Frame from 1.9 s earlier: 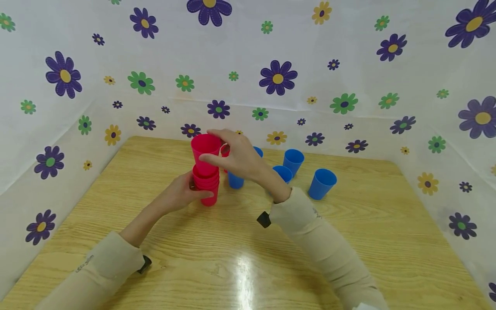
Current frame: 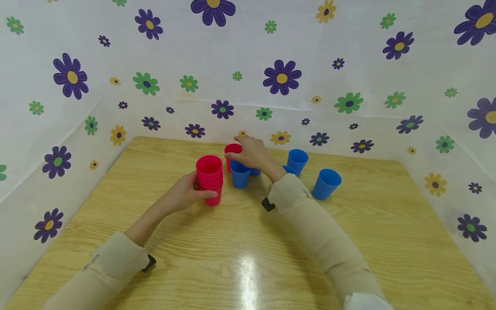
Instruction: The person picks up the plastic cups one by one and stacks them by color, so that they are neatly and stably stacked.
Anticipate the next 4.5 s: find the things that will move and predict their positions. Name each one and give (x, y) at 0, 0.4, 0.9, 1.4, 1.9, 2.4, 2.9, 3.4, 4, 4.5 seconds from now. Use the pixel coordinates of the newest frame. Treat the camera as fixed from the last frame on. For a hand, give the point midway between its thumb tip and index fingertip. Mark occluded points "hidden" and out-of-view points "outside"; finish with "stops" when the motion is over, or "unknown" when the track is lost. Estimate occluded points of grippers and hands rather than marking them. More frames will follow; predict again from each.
red plastic cup: (232, 157) (231, 156) (231, 152) (235, 141) (246, 138) (254, 151) (263, 166) (258, 175) (229, 170) (215, 160)
right hand: (232, 147) (231, 149) (232, 145) (235, 134) (242, 129) (250, 141) (258, 156) (253, 166) (224, 161) (210, 149)

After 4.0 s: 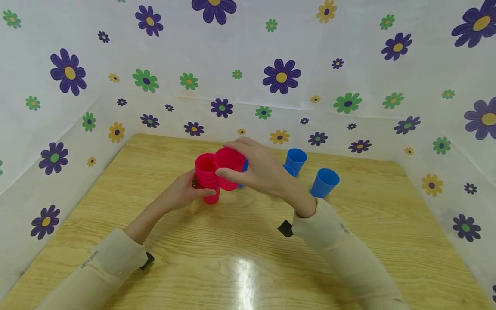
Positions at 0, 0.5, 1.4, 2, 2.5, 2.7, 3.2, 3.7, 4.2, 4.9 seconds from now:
stack of red plastic cups: (208, 183) (209, 186) (210, 184) (209, 183) (209, 181) (210, 180) (210, 175) (210, 166) (210, 158) (197, 149)
red plastic cup: (229, 168) (215, 158) (208, 145) (207, 163) (207, 162) (208, 160) (208, 155) (208, 147) (208, 139) (194, 132)
left hand: (216, 182) (216, 182) (216, 182) (215, 183) (215, 182) (216, 181) (216, 176) (216, 167) (216, 158) (203, 150)
right hand: (223, 159) (210, 147) (202, 135) (211, 155) (234, 160) (247, 164) (286, 165) (322, 165) (328, 173) (325, 176)

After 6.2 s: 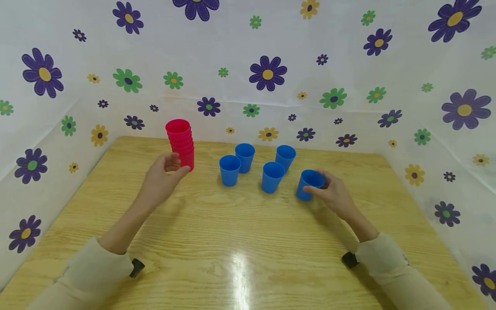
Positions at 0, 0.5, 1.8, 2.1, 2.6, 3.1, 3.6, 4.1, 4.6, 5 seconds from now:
blue plastic cup: (229, 171) (229, 171) (230, 170) (229, 170) (228, 171) (226, 167) (244, 160) (269, 157) (293, 161) (306, 165)
left hand: (187, 161) (208, 163) (232, 162) (233, 162) (231, 163) (229, 158) (246, 149) (271, 146) (295, 150) (307, 154)

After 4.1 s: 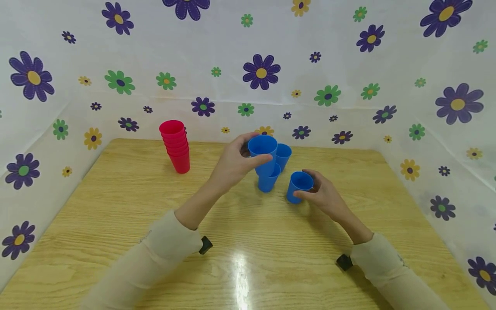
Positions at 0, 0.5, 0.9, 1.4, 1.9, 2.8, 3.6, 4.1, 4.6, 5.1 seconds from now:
blue plastic cup: (263, 156) (288, 159) (300, 164) (306, 168) (303, 182) stops
left hand: (266, 145) (290, 149) (302, 152) (308, 155) (301, 151) (241, 136) (240, 149) (242, 149) (242, 149) (237, 148)

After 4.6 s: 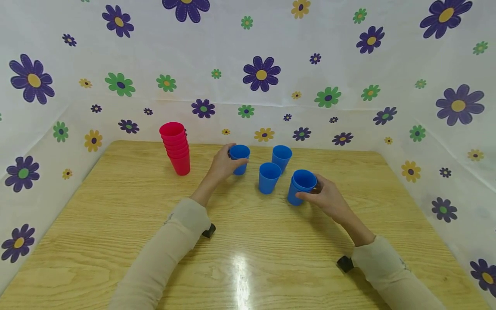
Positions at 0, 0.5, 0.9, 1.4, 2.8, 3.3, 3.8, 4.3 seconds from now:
blue plastic cup: (239, 159) (234, 158) (229, 157) (230, 154) (258, 142) (281, 148) (300, 156) (308, 161)
left hand: (242, 151) (237, 150) (232, 148) (233, 145) (260, 131) (284, 137) (302, 145) (310, 150)

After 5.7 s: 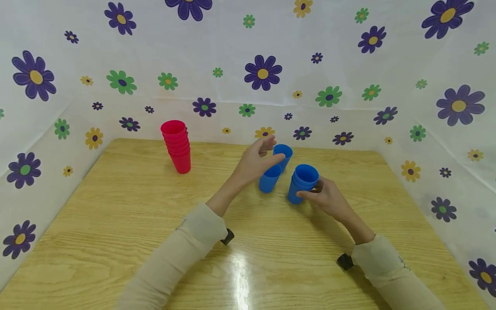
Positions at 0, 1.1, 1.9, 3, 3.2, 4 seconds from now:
blue plastic cup: (270, 179) (270, 179) (271, 175) (250, 164) (253, 161) (285, 148)
left hand: (280, 146) (269, 166) (274, 169) (258, 155) (260, 152) (288, 138)

